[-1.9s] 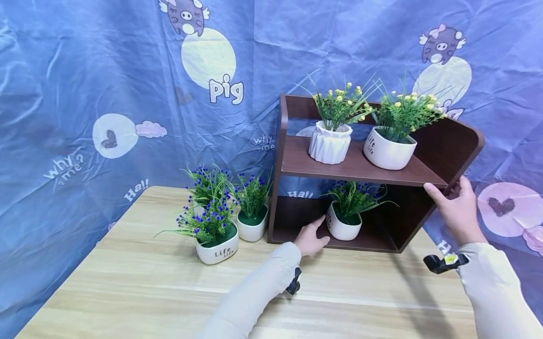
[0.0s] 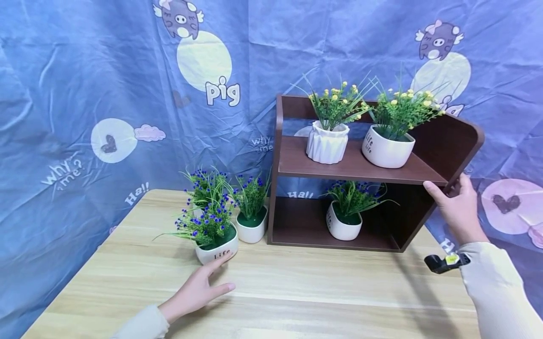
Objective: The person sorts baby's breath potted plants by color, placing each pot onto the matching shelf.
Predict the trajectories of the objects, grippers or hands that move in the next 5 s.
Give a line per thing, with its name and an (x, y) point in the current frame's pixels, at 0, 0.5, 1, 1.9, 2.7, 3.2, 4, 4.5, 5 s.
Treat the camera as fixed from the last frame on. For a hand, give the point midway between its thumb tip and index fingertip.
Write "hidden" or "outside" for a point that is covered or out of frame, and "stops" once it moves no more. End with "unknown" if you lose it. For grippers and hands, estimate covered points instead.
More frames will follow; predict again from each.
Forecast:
white "Life" pot with purple flowers: (215, 239) (215, 239) (215, 239) (215, 239) (215, 241) (216, 243) (265, 251) (290, 249) (308, 249)
left hand: (235, 271) (204, 273) (195, 257) (207, 249) (211, 248) (212, 251) (260, 259) (287, 258) (306, 258)

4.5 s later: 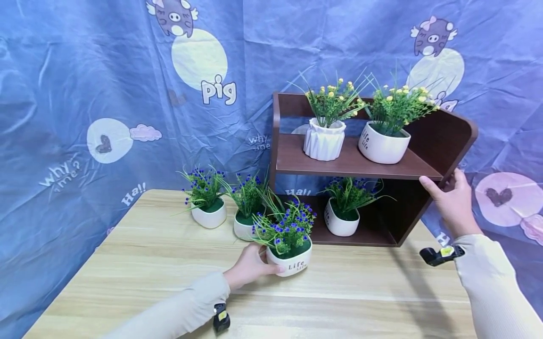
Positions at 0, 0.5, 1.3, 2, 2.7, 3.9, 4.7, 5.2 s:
white pot with purple flowers: (344, 213) (344, 213) (344, 213) (344, 213) (344, 213) (344, 213) (347, 213) (358, 214)
white "Life" pot with purple flowers: (288, 247) (307, 246) (307, 225) (306, 212) (307, 208) (313, 208) (317, 210) (326, 211)
left hand: (285, 255) (305, 255) (308, 237) (310, 225) (315, 218) (315, 215) (317, 218) (325, 224)

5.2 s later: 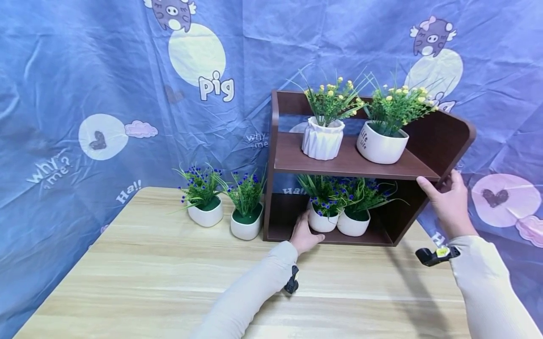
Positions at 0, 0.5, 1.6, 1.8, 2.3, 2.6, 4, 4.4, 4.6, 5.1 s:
white pot with purple flowers: (356, 214) (364, 214) (376, 213) stops
white "Life" pot with purple flowers: (323, 210) (332, 211) (345, 212) stops
left hand: (323, 223) (329, 226) (344, 230) (344, 229) (344, 228) (342, 227) (317, 239) (303, 245) (292, 247) (253, 238)

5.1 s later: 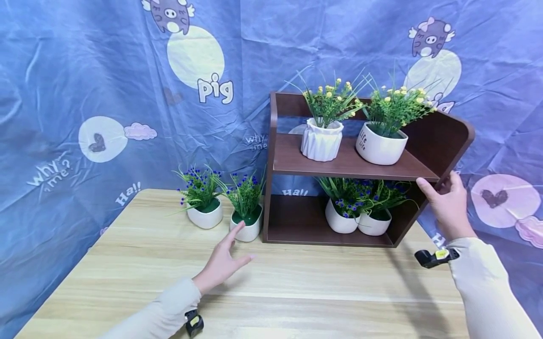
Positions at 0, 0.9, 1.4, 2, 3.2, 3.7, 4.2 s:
white pot with purple flowers: (246, 217) (246, 216) (246, 216) (245, 217) (232, 230) (232, 239) (237, 247)
left hand: (252, 239) (245, 224) (245, 223) (246, 223) (232, 237) (230, 246) (235, 255)

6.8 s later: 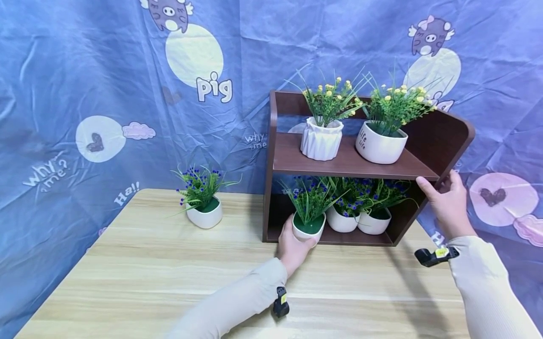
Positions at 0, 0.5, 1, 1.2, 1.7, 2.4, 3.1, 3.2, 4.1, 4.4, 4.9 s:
white pot with purple flowers: (309, 219) (308, 212) (310, 209) stops
left hand: (311, 228) (312, 220) (312, 217) (311, 216) (314, 217) (315, 218) (318, 221) (317, 222) (304, 244) (290, 249) (245, 243)

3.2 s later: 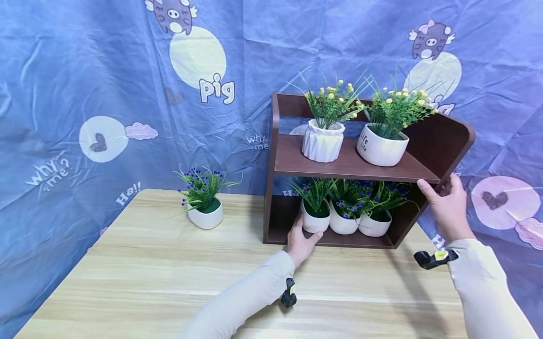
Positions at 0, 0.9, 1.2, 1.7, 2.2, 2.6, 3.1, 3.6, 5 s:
white pot with purple flowers: (204, 204) (204, 204) (204, 204) (204, 204) (204, 204) (205, 204) (204, 203) (204, 204) (204, 219)
left hand: (318, 223) (304, 245) (290, 250) (246, 243) (210, 223) (211, 216) (206, 209) (207, 213) (197, 228)

